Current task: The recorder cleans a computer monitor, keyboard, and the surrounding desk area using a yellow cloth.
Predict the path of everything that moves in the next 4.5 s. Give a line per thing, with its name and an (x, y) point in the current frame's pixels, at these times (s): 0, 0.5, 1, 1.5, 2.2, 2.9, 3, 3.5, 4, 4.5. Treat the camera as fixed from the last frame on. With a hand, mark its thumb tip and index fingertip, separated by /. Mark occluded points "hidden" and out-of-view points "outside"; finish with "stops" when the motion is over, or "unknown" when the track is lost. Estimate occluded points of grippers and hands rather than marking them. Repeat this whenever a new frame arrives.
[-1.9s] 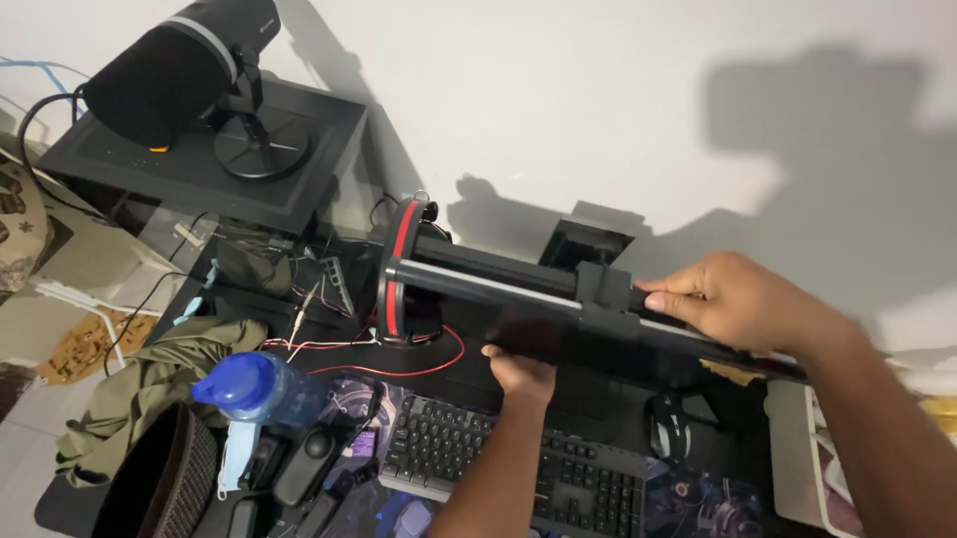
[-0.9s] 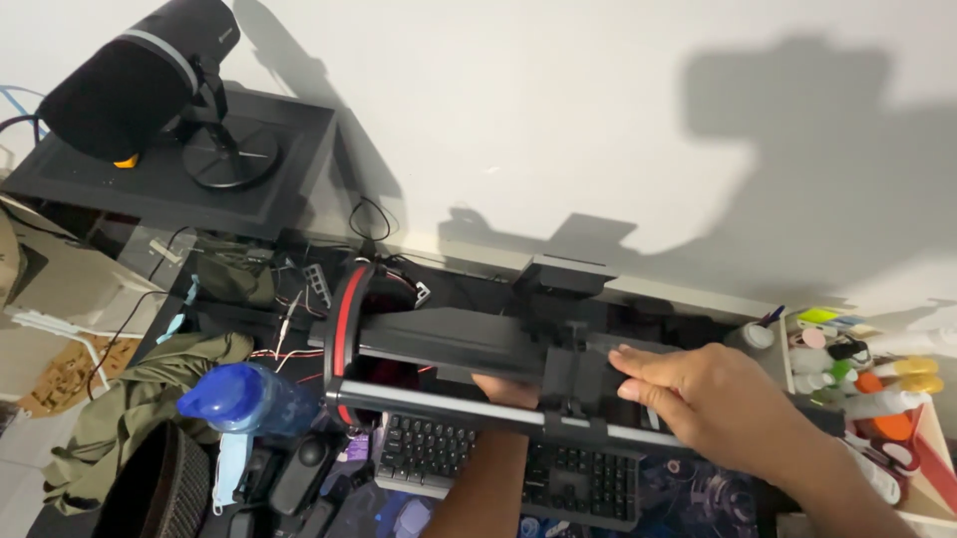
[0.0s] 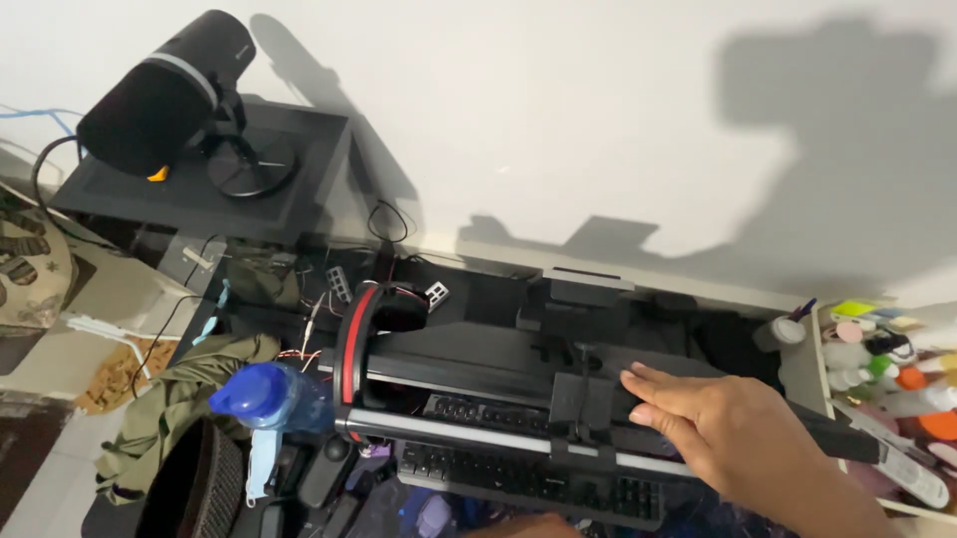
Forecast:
black computer monitor with light bar: (586, 389) (581, 393) (586, 394) (582, 386) (577, 400) (573, 403) (580, 403) (569, 402) stops
yellow cloth: hidden hidden (592, 288) (576, 281) (552, 281) (523, 287) (529, 289) (539, 284) (536, 279) (539, 309)
left hand: (575, 537)/(580, 535) (527, 422)/(517, 346) (529, 431)/(520, 354) (526, 424)/(514, 355) (536, 431)/(505, 351) (498, 440)/(512, 340) (501, 436)/(515, 334) (487, 432)/(513, 339) (490, 443)/(514, 346) (493, 440)/(513, 341)
right hand: (645, 421)/(625, 378) (639, 434)/(627, 388) (616, 291)/(598, 261) (586, 302)/(573, 268) (566, 302)/(561, 274) (544, 306)/(537, 272) (549, 305)/(542, 270) (554, 301)/(547, 269) (596, 322)/(558, 288) (617, 349)/(555, 328)

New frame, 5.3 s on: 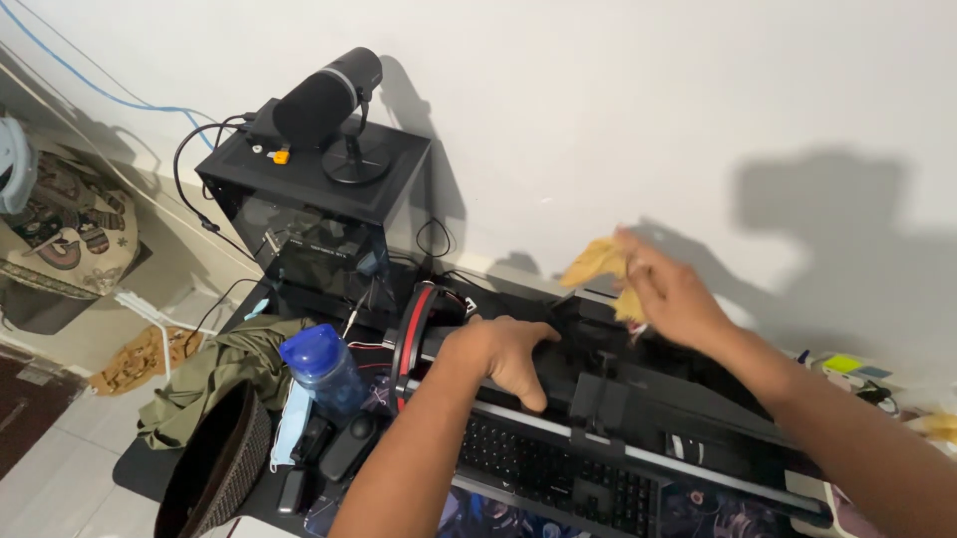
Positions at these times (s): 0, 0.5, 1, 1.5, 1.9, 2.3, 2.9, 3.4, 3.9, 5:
black computer monitor with light bar: (601, 389) (603, 393) (601, 393) (597, 393) (598, 395) (599, 393) (593, 386) (584, 400) (592, 398) (600, 394)
yellow cloth: (610, 272) (613, 309) (641, 282) (618, 311) (590, 307) (586, 305) hidden hidden (572, 320) (552, 309)
left hand: (531, 410)/(553, 336) (531, 413)/(552, 339) (529, 414)/(552, 342) (524, 425)/(550, 348) (522, 435)/(549, 351) (530, 438)/(555, 350) (532, 401)/(546, 353) (528, 409)/(541, 365) (540, 424)/(554, 362) (550, 439)/(558, 355)
right hand: (627, 270)/(623, 277) (625, 293)/(627, 279) (642, 252)/(629, 239) (607, 291)/(592, 293) (596, 302)/(572, 302) (605, 303)/(574, 299) (588, 301)/(560, 302) (572, 314)/(555, 316) (572, 318)/(563, 321) (552, 310)/(552, 319)

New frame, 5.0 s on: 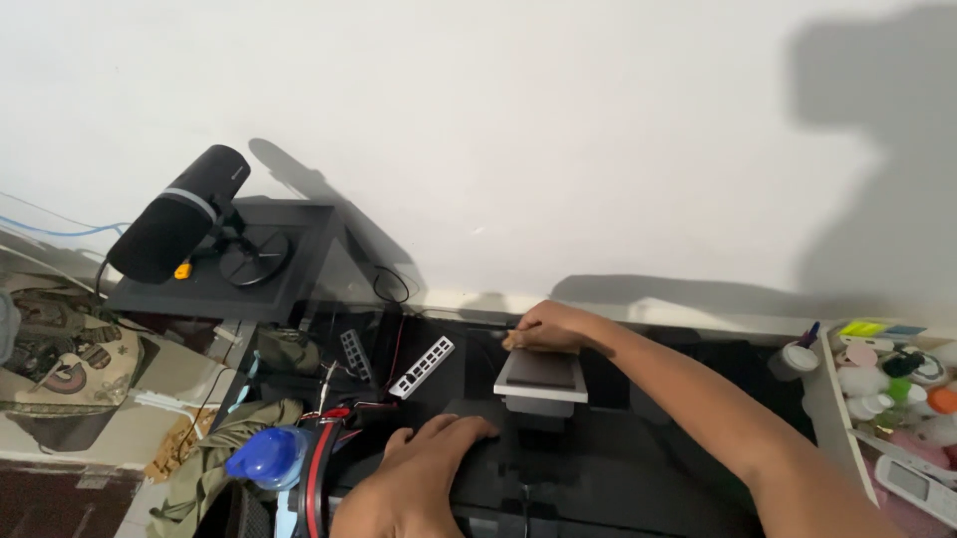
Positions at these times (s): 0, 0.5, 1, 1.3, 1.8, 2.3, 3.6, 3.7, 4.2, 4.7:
yellow cloth: (514, 338) (511, 344) (508, 336) (503, 341) (510, 343) (515, 345) (583, 384) (559, 378) (579, 388) (557, 335)
right hand: (512, 342)/(520, 347) (519, 345)/(512, 345) (513, 343)/(509, 341) (503, 337)/(512, 349) (519, 342)/(506, 344) (519, 341)/(516, 345) (569, 370)/(568, 375) (553, 367)/(553, 371) (573, 374)/(569, 374) (566, 339)/(567, 340)

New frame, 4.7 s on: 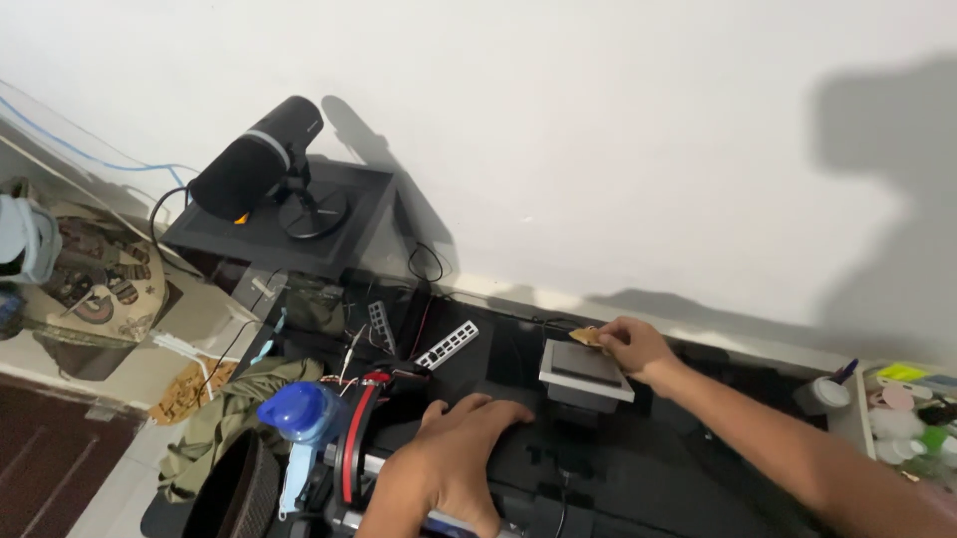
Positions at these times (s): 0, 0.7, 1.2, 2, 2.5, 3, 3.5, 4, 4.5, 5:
yellow cloth: (589, 338) (608, 356) (606, 359) (610, 374) (622, 377) (631, 391) (571, 409) (543, 336) (598, 361) (549, 343)
left hand: (493, 535)/(524, 417) (496, 534)/(534, 421) outside/(537, 426) (493, 502)/(523, 418) (500, 501)/(530, 414) (509, 522)/(533, 423) outside/(527, 421) outside/(518, 425) outside/(517, 426) (492, 529)/(516, 429)
right hand: (598, 342)/(598, 344) (610, 345)/(605, 348) (611, 351)/(604, 350) (603, 349)/(599, 345) (612, 351)/(617, 342) (626, 368)/(633, 365) (577, 399)/(568, 396) (552, 337)/(550, 343) (590, 355)/(586, 354) (556, 344)/(561, 342)

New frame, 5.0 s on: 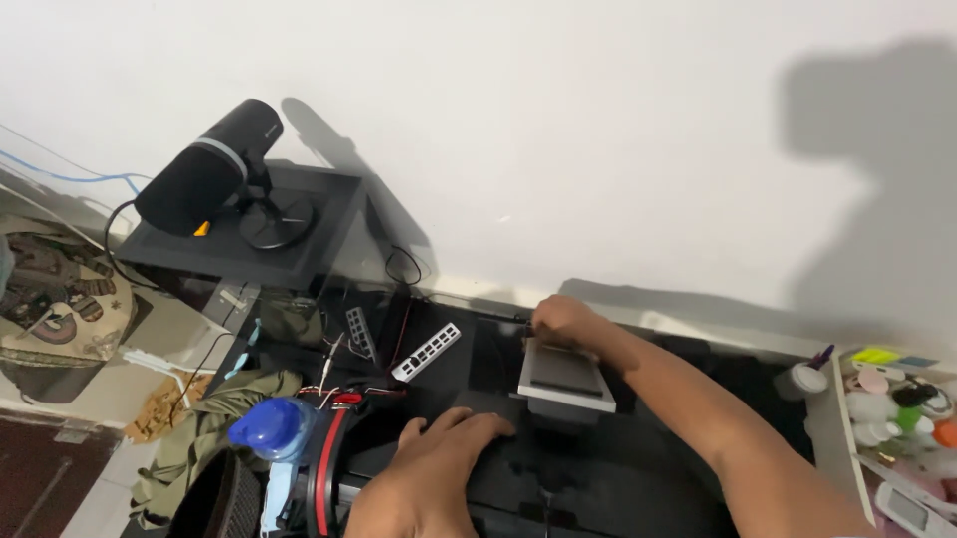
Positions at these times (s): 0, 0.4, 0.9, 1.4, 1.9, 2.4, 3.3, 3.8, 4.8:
black computer monitor with light bar: (553, 481) (547, 470) (554, 453) (555, 463) (556, 470) stops
yellow cloth: (535, 335) (558, 337) (496, 332) (557, 338) (534, 337) (526, 330) (523, 350) (531, 349) (582, 339)
left hand: outside/(507, 432) (487, 509)/(507, 430) (493, 463)/(516, 430) (500, 486)/(510, 423) (483, 501)/(508, 427) (493, 513)/(507, 428) (491, 526)/(510, 428) (494, 519)/(510, 431) outside/(510, 426)
right hand: (542, 335)/(547, 333) (556, 327)/(560, 322) (491, 321)/(489, 315) (570, 339)/(567, 339) (550, 342)/(550, 342) (534, 330)/(551, 339) (518, 333)/(530, 345) (546, 338)/(552, 344) (568, 341)/(587, 350)

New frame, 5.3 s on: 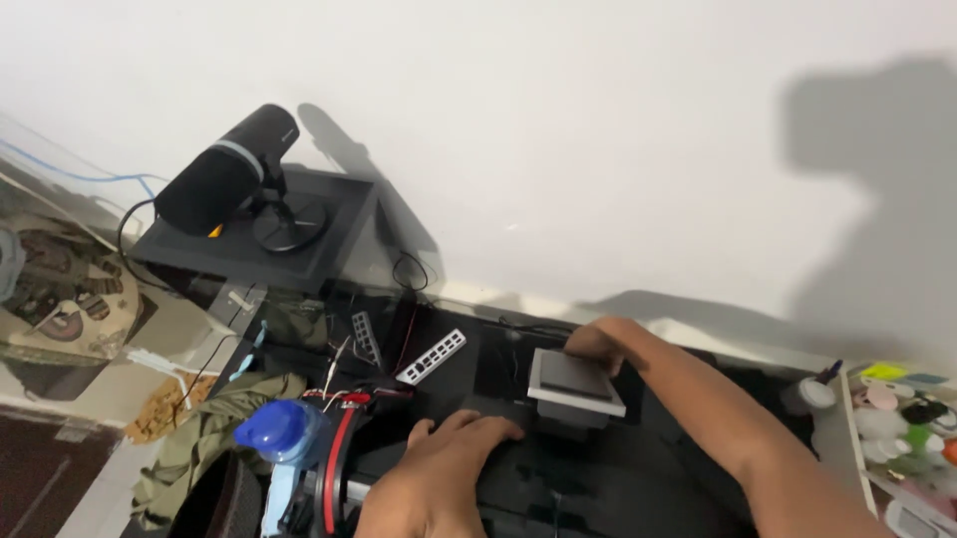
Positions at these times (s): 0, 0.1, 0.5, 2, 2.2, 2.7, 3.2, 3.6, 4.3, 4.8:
black computer monitor with light bar: (562, 483) (558, 467) (562, 477) (571, 507) (570, 506) (568, 499) (570, 511) stops
yellow cloth: (577, 346) (575, 345) (569, 339) (586, 419) (517, 415) (554, 421) hidden hidden (615, 417) (628, 421)
left hand: outside/(515, 436) (480, 537)/(511, 422) outside/(511, 428) outside/(513, 433) outside/(512, 434) outside/(508, 428) outside/(480, 440) outside/(486, 439) outside/(496, 439) outside/(501, 447)
right hand: (559, 344)/(577, 358) (559, 357)/(580, 370) (565, 347)/(586, 359) (601, 433)/(601, 413) (547, 425)/(538, 410) (599, 428)/(562, 395) (536, 417)/(530, 387) (602, 446)/(588, 421) (608, 415)/(616, 418) (644, 430)/(632, 435)

